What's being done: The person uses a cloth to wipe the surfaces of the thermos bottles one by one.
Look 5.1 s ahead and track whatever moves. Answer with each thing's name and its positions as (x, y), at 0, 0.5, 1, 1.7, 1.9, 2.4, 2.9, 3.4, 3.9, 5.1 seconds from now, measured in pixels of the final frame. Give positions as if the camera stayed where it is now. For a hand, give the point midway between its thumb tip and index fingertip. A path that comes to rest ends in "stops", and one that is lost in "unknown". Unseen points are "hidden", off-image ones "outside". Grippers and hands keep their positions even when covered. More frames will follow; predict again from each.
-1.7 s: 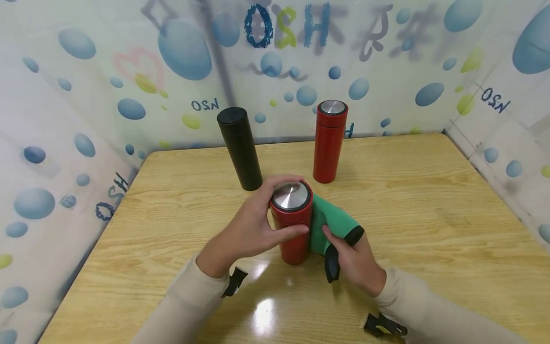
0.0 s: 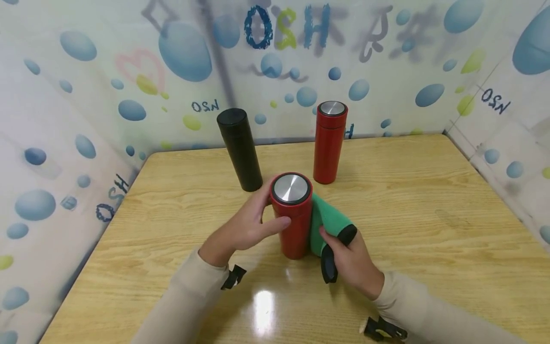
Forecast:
red thermos bottle with silver lid: (293, 218) (291, 214) (259, 218) (254, 219) (254, 219) (297, 217) (261, 210) (263, 208) (270, 173) (289, 151)
green cloth with black trim: (328, 229) (329, 232) (331, 223) (327, 222) (329, 226) (328, 242) (319, 235) (316, 241) (301, 267) (301, 285)
left hand: (291, 197) (301, 206) (288, 206) (290, 210) (290, 209) (303, 207) (254, 192) (252, 191) (266, 145) (282, 121)
right hand: (313, 217) (320, 213) (326, 222) (317, 217) (318, 220) (317, 222) (317, 217) (315, 219) (299, 244) (295, 263)

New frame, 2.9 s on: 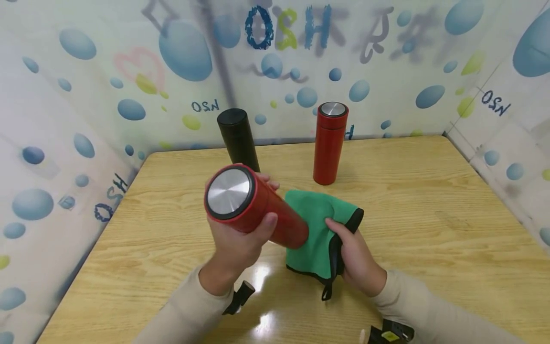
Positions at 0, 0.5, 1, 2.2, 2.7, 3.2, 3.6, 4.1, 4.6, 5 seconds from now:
red thermos bottle with silver lid: (262, 209) (263, 206) (272, 172) (293, 149) (289, 146) stops
red thermos bottle with silver lid: (328, 144) (328, 144) (328, 144) (328, 144) (328, 144) (328, 144) (331, 143) (337, 156) (294, 163) (290, 193)
green cloth with black trim: (320, 236) (317, 241) (301, 268) (301, 286) (300, 287) (301, 288) (301, 288) (303, 288) (313, 259) (333, 213)
left hand: (256, 191) (253, 190) (267, 144) (283, 121) (284, 164) (322, 150) (326, 130) (330, 144) (286, 152) (281, 181)
right hand: (317, 217) (316, 220) (299, 244) (295, 264) (295, 262) (296, 266) (297, 268) (300, 268) (312, 239) (332, 207)

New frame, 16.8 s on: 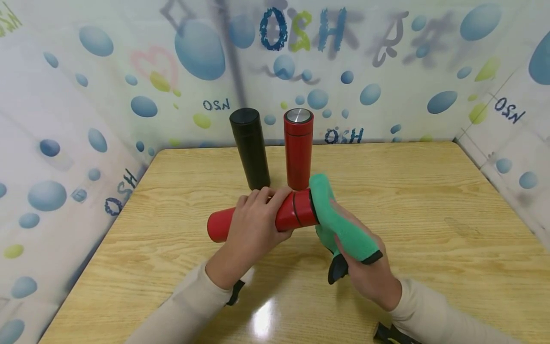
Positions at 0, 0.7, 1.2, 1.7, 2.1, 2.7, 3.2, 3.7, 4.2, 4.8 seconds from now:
green cloth with black trim: (339, 226) (338, 227) (339, 225) (338, 224) (339, 225) (340, 227) (339, 226) (339, 226) (342, 225) (328, 238)
left hand: (287, 211) (288, 213) (288, 213) (288, 211) (289, 212) (291, 215) (289, 216) (288, 215) (289, 210) (260, 200)

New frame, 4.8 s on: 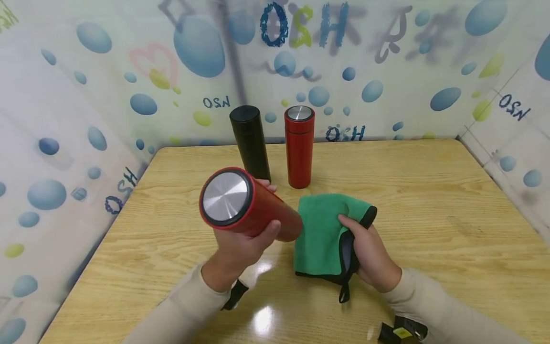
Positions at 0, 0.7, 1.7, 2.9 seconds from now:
red thermos bottle with silver lid: (258, 209) (254, 209) (250, 205) (213, 155)
green cloth with black trim: (329, 237) (316, 259) (322, 250) (326, 244)
left hand: (261, 200) (250, 198) (247, 192) (210, 134)
right hand: (329, 216) (316, 229) (321, 224) (333, 211)

